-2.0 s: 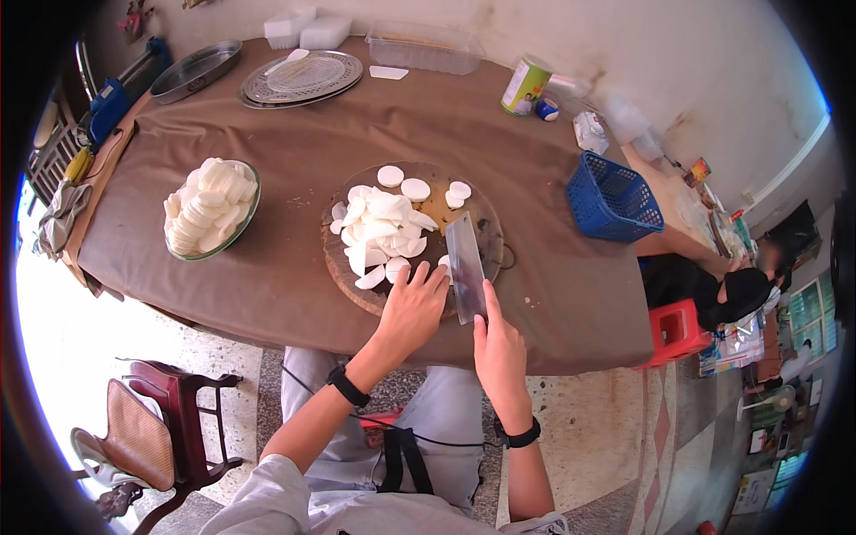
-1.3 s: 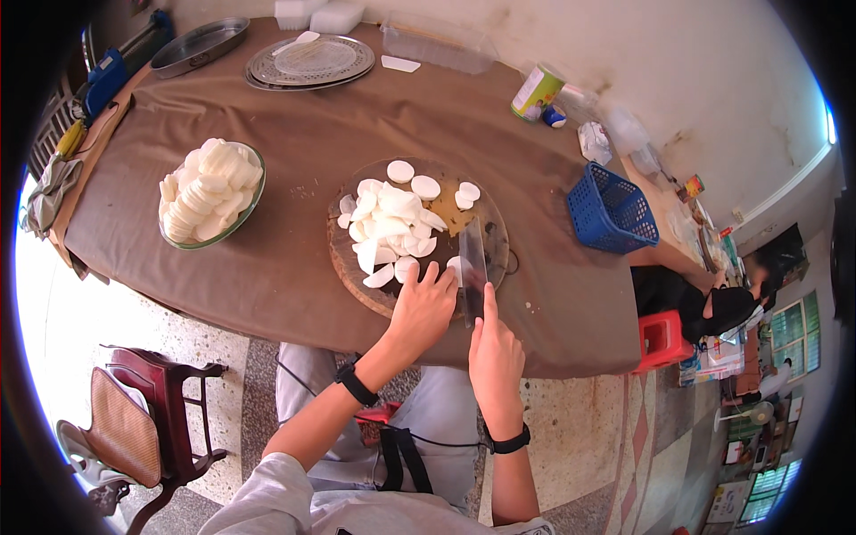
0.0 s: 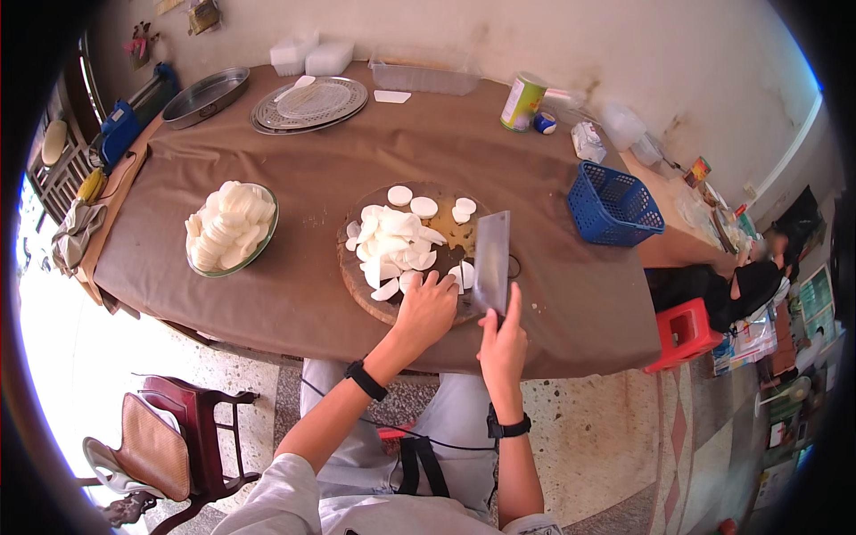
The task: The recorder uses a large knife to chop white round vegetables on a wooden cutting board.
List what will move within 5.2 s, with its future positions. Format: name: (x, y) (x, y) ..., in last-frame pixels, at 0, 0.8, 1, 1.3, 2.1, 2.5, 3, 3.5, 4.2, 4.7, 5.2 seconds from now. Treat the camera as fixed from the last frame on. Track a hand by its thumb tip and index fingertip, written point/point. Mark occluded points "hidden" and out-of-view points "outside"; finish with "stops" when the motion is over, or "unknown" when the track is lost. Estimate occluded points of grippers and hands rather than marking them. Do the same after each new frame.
steel cleaver with black handle: (491, 265) (551, 316) (540, 320) (549, 328) (548, 329) (533, 289) (501, 280) (480, 265) (475, 260) (499, 262) (508, 269)
round white vegetable slice: (461, 277) hidden hidden hidden (418, 286) hidden hidden hidden hidden hidden hidden
round white vegetable slice: (461, 214) (461, 214) (461, 214) (461, 214) (457, 212) (470, 275) stops
left hand: (445, 308)/(449, 291) (433, 296)/(444, 283) (423, 296)/(440, 281) (448, 285)/(461, 267) (464, 206)/(455, 201) (463, 274)/(459, 265) (463, 286)/(469, 266) (451, 291)/(457, 279) (452, 295)/(460, 279) (462, 283)/(465, 264) (467, 277)/(468, 259)
right hand: (490, 311)/(513, 284) (546, 366)/(563, 344) (536, 372)/(555, 347) (541, 379)/(557, 356) (546, 380)/(556, 359) (537, 337)/(556, 305) (509, 320)/(520, 285) (496, 316)/(501, 280) (489, 305)/(491, 264) (495, 307)/(516, 274) (499, 311)/(524, 284)

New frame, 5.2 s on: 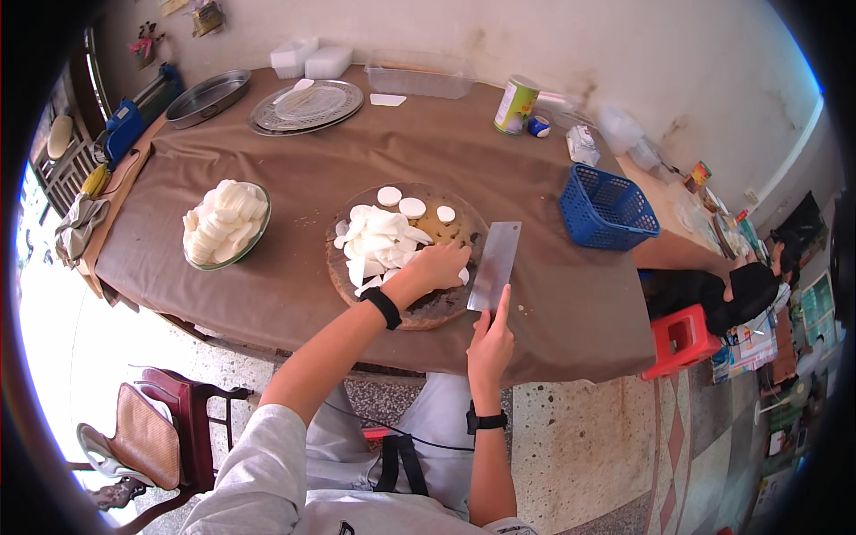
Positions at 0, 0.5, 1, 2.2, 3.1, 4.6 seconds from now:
steel cleaver with black handle: (495, 270) (494, 271) (494, 268) (482, 265) (501, 264) (468, 246)
round white vegetable slice: (445, 214) (445, 214) (445, 214) (442, 216) (460, 262) (460, 269)
left hand: (456, 278)/(457, 260) (452, 272)/(450, 263) (441, 283)/(444, 270) (436, 220)/(442, 208) (455, 253)/(459, 247) (451, 279)/(448, 267)
right hand: (486, 312)/(511, 285) (487, 313)/(511, 285) (487, 310)/(510, 283) (474, 311)/(497, 279) (492, 307)/(516, 279) (469, 296)/(475, 256)

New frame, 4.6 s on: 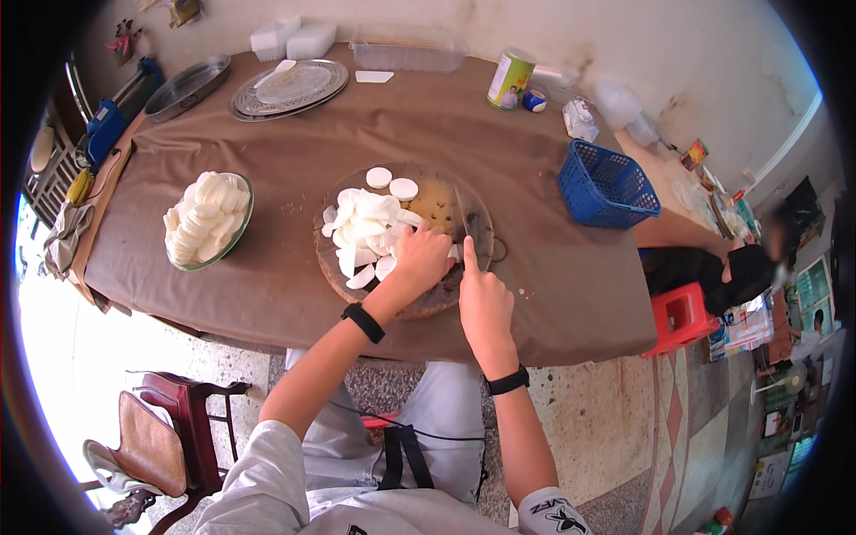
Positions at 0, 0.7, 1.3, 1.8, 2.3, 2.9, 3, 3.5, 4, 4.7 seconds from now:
steel cleaver with black handle: (464, 227) (483, 242) (488, 243) (486, 243) (484, 240) (479, 240) (487, 243) (489, 240) (472, 238) (467, 224)
round white vegetable slice: (404, 189) (404, 189) (404, 189) (404, 189) (406, 188) (415, 182) (444, 198) (459, 246) stops
left hand: (447, 262)/(443, 250) (451, 256)/(455, 235) (440, 264)/(447, 238) (441, 259)/(441, 250) (400, 199)/(400, 180) (406, 199)/(405, 170) (436, 214)/(435, 186) (434, 282)/(443, 263) stops
right hand: (467, 280)/(472, 239) (477, 291)/(501, 260) (479, 291)/(506, 260) (478, 290)/(503, 260) (477, 291)/(500, 260) (471, 291)/(496, 259) (479, 295)/(504, 265) (496, 290)/(514, 254) (479, 291)/(489, 254) (475, 273)/(477, 229)

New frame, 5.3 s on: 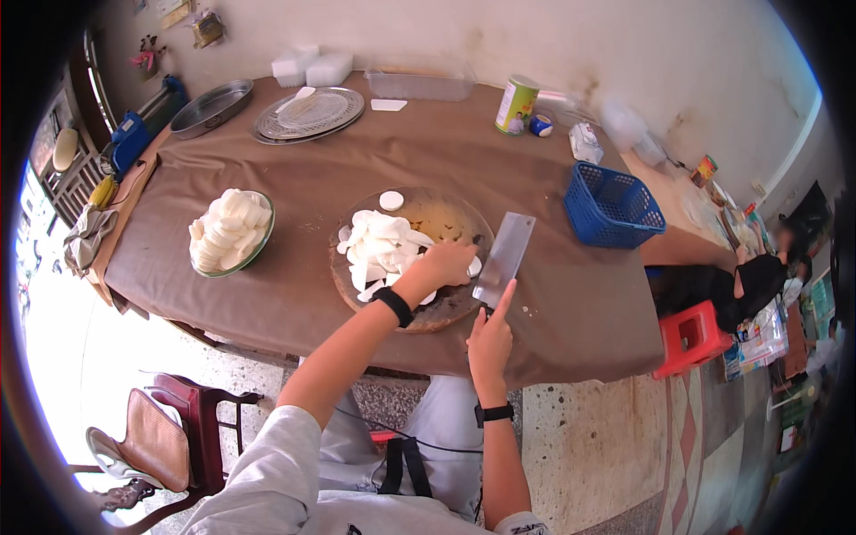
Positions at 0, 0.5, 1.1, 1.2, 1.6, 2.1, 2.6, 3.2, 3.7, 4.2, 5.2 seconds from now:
steel cleaver with black handle: (503, 262) (509, 266) (507, 264) (508, 263) (503, 261) (507, 262) (503, 262) (497, 262) (498, 263) (507, 257) (475, 249)
round white vegetable slice: (473, 266) (475, 271) (479, 262) (480, 262) (452, 254) hidden hidden hidden hidden hidden hidden
round white vegetable slice: (391, 201) (391, 201) (391, 201) (391, 201) (391, 201) (391, 201) (391, 201) (388, 201) (403, 184) (461, 261) (466, 262)
left hand: (462, 279)/(470, 252) (465, 281)/(477, 264) (466, 265)/(464, 256) (467, 260)/(463, 257) (449, 247)/(444, 242) (447, 262)/(448, 256) (428, 260)/(433, 248) (390, 205)/(389, 184) (398, 201)/(398, 182) (452, 269)/(453, 253) (443, 283)/(451, 270)
right hand: (484, 310)/(518, 281) (485, 313)/(523, 285) (487, 312)/(523, 283) (488, 312)/(524, 283) (487, 311)/(521, 282) (489, 313)/(522, 281) (486, 311)/(520, 281) (482, 313)/(516, 282) (480, 312)/(516, 281) (500, 305)/(526, 269) (476, 298)/(487, 258)

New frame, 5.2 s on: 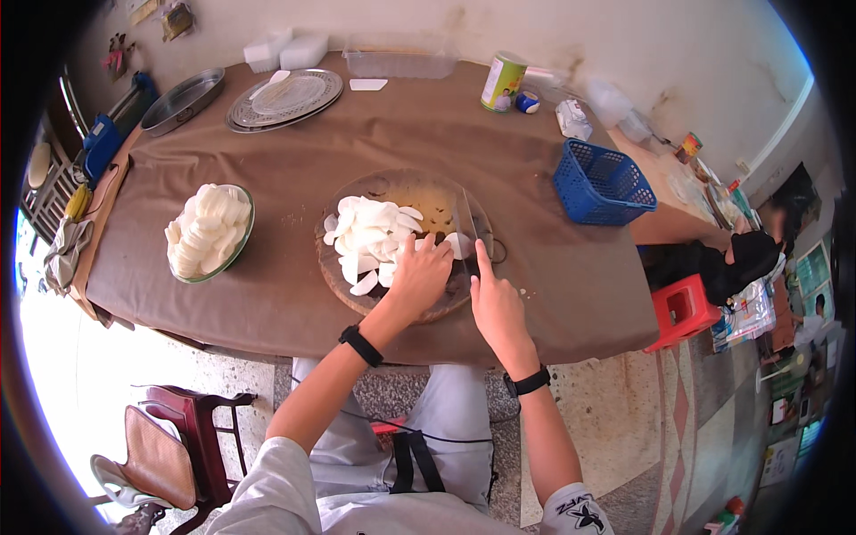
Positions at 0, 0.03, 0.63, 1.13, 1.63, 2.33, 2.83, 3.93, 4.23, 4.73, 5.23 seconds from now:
steel cleaver with black handle: (469, 233) (468, 232) (473, 230) (535, 245) (470, 255) (398, 281) (400, 260) (388, 261) (374, 243) (416, 217) (479, 224)
pile of cut white vegetable pieces: (370, 239) (370, 239) (370, 239) (370, 239) (370, 239) (375, 237) (391, 226) (385, 216) stops
left hand: (436, 269)/(443, 255) (437, 269)/(444, 256) (435, 270)/(440, 253) (453, 257)/(458, 240) (384, 298)/(386, 280) (321, 221)/(323, 212) (354, 194)/(365, 197) (353, 159)/(364, 172) (335, 166)/(348, 181) (329, 194)/(335, 198) (357, 270)/(353, 252)
right hand: (472, 284)/(482, 241) (473, 282)/(482, 239) (470, 275)/(486, 236) (524, 294)/(548, 267) (507, 296)/(517, 290) (447, 284)/(466, 282) (449, 262)/(469, 257) (438, 266)/(463, 265) (419, 248)/(443, 247) (467, 242)/(476, 252) (493, 245)/(494, 251)

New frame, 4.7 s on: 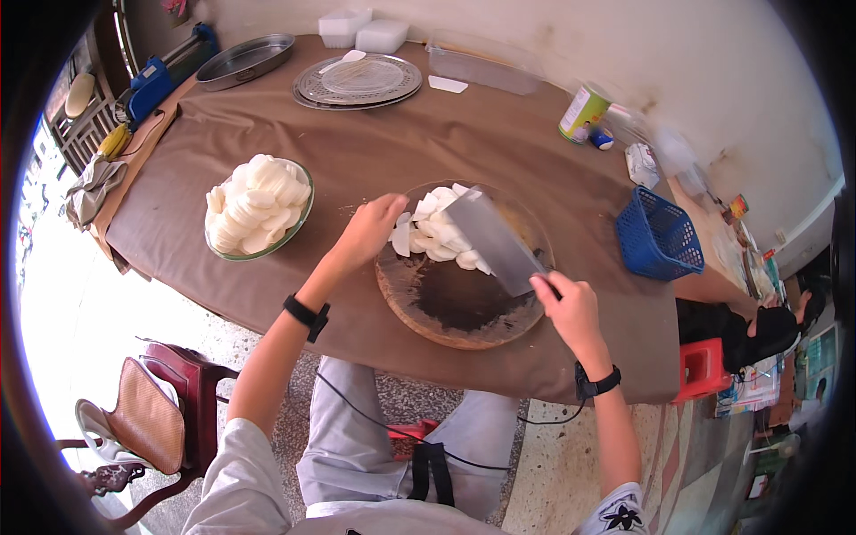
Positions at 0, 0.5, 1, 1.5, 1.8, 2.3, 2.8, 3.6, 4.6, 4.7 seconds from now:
steel cleaver with black handle: (492, 242) (543, 257) stops
left hand: (400, 195)/(403, 199) (417, 282)/(416, 263) (424, 339)/(426, 318) (482, 412)/(489, 397) (504, 417)/(507, 401) (532, 449)/(549, 435) (734, 385)/(746, 372) (753, 359)/(756, 349) (743, 353)/(740, 348) (744, 357)/(740, 352)
right hand: (536, 278)/(540, 288) (551, 281)/(549, 286) (532, 285)/(545, 288) (551, 475)/(559, 466) (540, 496)/(542, 497) (620, 428)/(619, 439) (701, 505)/(694, 515) (772, 295)/(769, 301) (716, 275)/(707, 279) (724, 273)/(714, 276)

